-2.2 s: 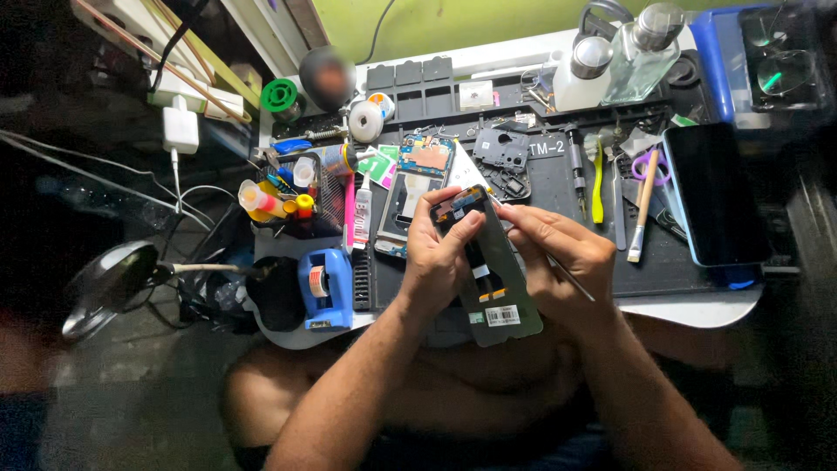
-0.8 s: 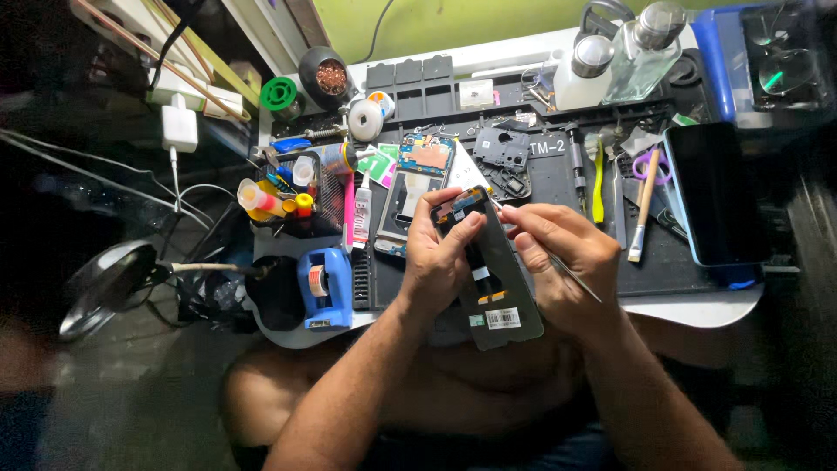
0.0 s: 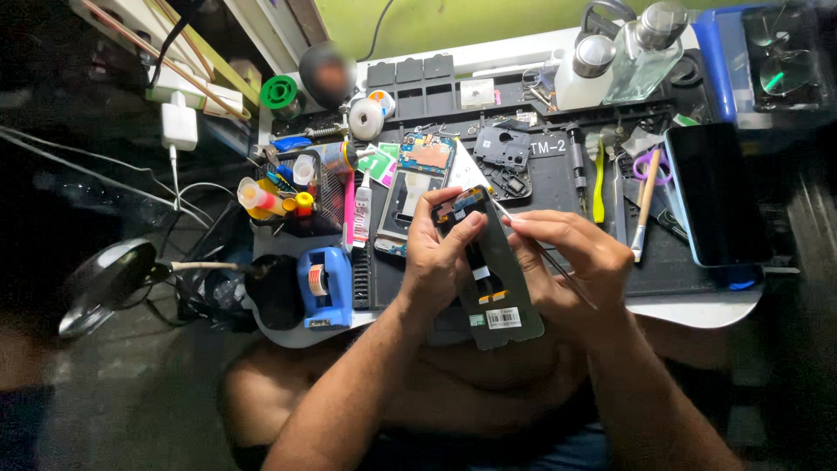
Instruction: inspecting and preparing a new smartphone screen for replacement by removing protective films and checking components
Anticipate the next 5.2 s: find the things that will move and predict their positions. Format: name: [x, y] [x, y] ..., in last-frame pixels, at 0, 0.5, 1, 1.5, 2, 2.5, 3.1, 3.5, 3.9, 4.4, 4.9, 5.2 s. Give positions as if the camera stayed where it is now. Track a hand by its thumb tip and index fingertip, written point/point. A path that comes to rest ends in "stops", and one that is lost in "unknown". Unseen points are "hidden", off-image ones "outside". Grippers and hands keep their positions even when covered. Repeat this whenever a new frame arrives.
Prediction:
thin metal pry tool: [545, 255] [543, 256] [543, 255] [548, 254] [545, 257] [544, 258] [548, 259] [548, 258] [548, 259] [565, 234] [566, 226] [546, 242]
right hand: [509, 233]/[510, 229] [510, 235]/[508, 235] [509, 231]/[505, 231] [514, 228]/[510, 228] [510, 235]/[508, 235] [509, 236]/[510, 236] [508, 229]/[509, 229] [509, 229]/[510, 226] [505, 229]/[512, 223] [548, 240]/[524, 213] [611, 245]/[550, 218] [549, 250]/[526, 232]

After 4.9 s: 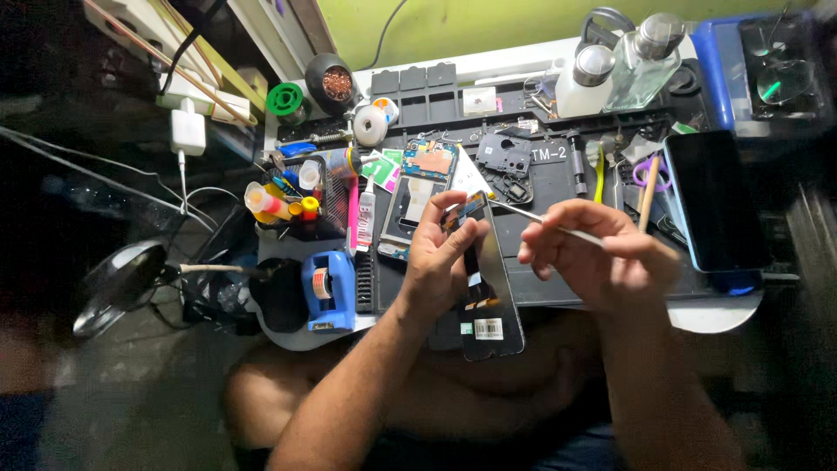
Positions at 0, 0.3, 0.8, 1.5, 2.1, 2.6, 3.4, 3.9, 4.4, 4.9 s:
smartphone replacement screen: [484, 276] [479, 279] [473, 284] [471, 289] [470, 291] [472, 291] [473, 302] [466, 301] stops
thin metal pry tool: [568, 232] [547, 247] [559, 239] [567, 240] [570, 245] [575, 245] [582, 243] [587, 244] [587, 240] [589, 232]
left hand: [472, 226]/[463, 202] [472, 229]/[467, 206] [475, 236]/[475, 209] [478, 241]/[481, 210] [482, 243]/[485, 211] [481, 246]/[483, 215] [489, 253]/[499, 221] [493, 260]/[509, 234] [492, 259]/[511, 233] [499, 261]/[518, 233]
right hand: [612, 250]/[552, 223] [550, 255]/[528, 238] [530, 231]/[532, 228] [541, 228]/[533, 229] [533, 234]/[537, 216] [543, 225]/[533, 230] [539, 233]/[531, 224] [542, 233]/[534, 236] [545, 234]/[537, 249] [537, 237]/[534, 253]

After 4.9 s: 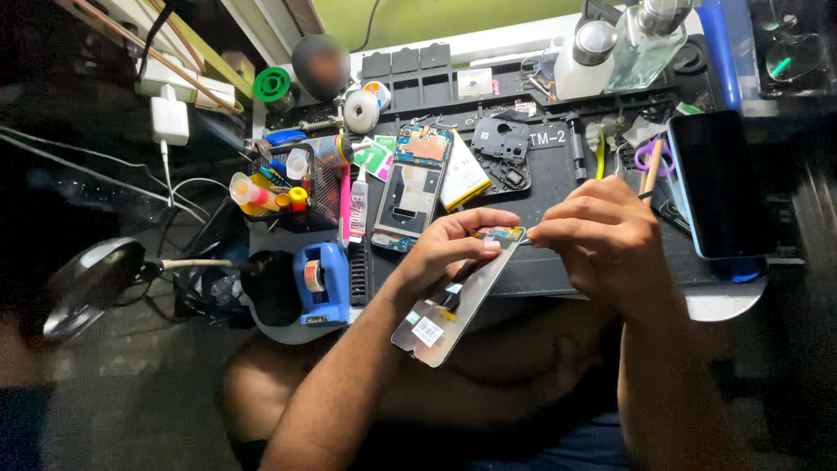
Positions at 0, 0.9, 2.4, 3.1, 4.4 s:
thin metal pry tool: [588, 220] [593, 227] [591, 230] [591, 239] [591, 240]
left hand: [496, 250]/[515, 221] [494, 248]/[515, 219] [495, 249]/[515, 219] [503, 264]/[524, 236] [504, 259]/[522, 232]
right hand: [534, 225]/[531, 242] [547, 233]/[545, 232] [555, 229]/[544, 239] [546, 248]/[544, 257] [541, 249]/[542, 261]

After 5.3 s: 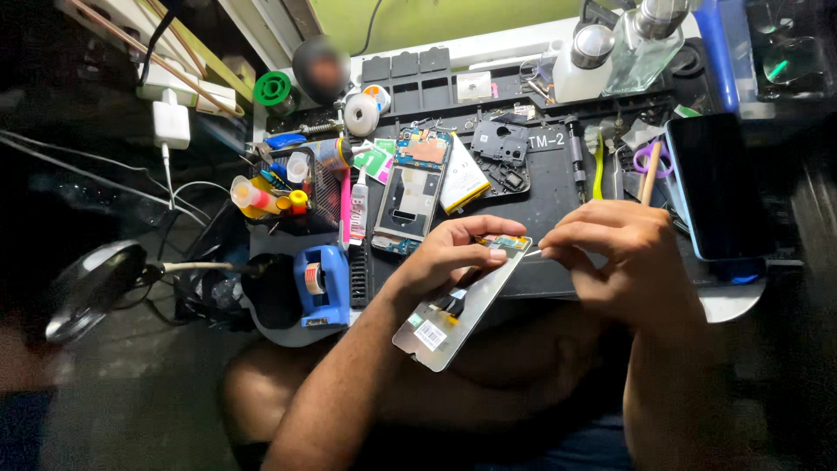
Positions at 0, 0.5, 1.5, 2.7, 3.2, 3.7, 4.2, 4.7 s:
smartphone replacement screen: [464, 301] [463, 303] [464, 302] [470, 279] [466, 277] [469, 277] stops
thin metal pry tool: [591, 239] [586, 245] [587, 245] [610, 235] [585, 253] [576, 279] [566, 223] [549, 225]
left hand: [503, 258]/[523, 231] [501, 259]/[521, 234] [501, 259]/[521, 231] [488, 232]/[498, 205] [486, 230]/[498, 202] [486, 231]/[496, 203] [493, 235]/[500, 197] [490, 238]/[494, 200]
right hand: [545, 242]/[545, 252] [533, 252]/[539, 261] [536, 251]/[539, 259] [561, 216]/[557, 224] [537, 254]/[529, 257] [535, 298]/[533, 301] [554, 232]/[536, 207] [543, 223]/[533, 222]

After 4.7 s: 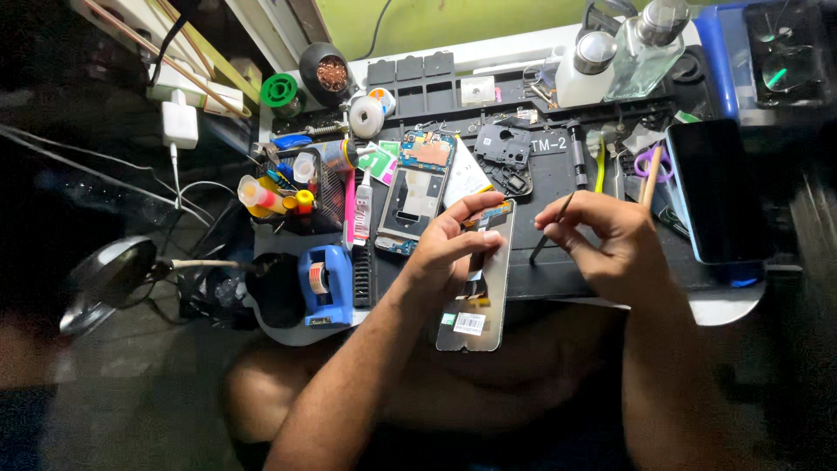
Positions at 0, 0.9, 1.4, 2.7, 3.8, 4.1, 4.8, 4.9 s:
smartphone replacement screen: [477, 276] [490, 269] [498, 258] [427, 261] [500, 223] [502, 222] [496, 268] [492, 255]
thin metal pry tool: [552, 226] [599, 230] [606, 231] [593, 244] [623, 209] [608, 196] [588, 207] [586, 217]
left hand: [493, 239]/[497, 202] [495, 244]/[491, 198] [497, 231]/[479, 178] [424, 187]/[470, 200] [472, 224]/[464, 195] [469, 225]/[468, 186] [498, 256]/[511, 244] [493, 241]/[497, 224]
right hand: [546, 225]/[536, 224] [562, 225]/[556, 197] [557, 225]/[538, 212] [545, 234]/[535, 225] [584, 217]/[572, 221] [574, 203]/[563, 219] [539, 231]/[532, 235] [537, 228]/[530, 233]

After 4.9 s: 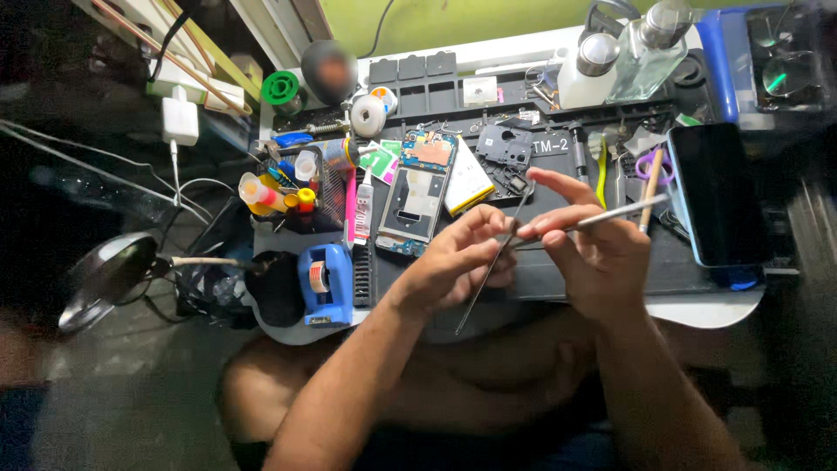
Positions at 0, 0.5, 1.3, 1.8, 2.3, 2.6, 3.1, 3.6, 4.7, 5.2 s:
smartphone replacement screen: [496, 256] [472, 227] [470, 218] [474, 211] stops
thin metal pry tool: [591, 220] [568, 256] [562, 276] [564, 300] [544, 301] [553, 316] [554, 297] [560, 300] [555, 309] [569, 314]
left hand: [496, 243]/[500, 226] [462, 219]/[462, 192] [464, 223]/[463, 183] [475, 236]/[461, 176] [478, 241]/[466, 183] [475, 236]/[459, 182] [477, 240]/[468, 186] stops
right hand: [543, 231]/[534, 235] [541, 259]/[523, 244] [519, 270]/[504, 256] [517, 281]/[502, 266] [502, 282]/[492, 266] [505, 290]/[492, 277] [510, 277]/[497, 265] [513, 278]/[503, 270] [512, 285]/[498, 277] [525, 291]/[510, 279]

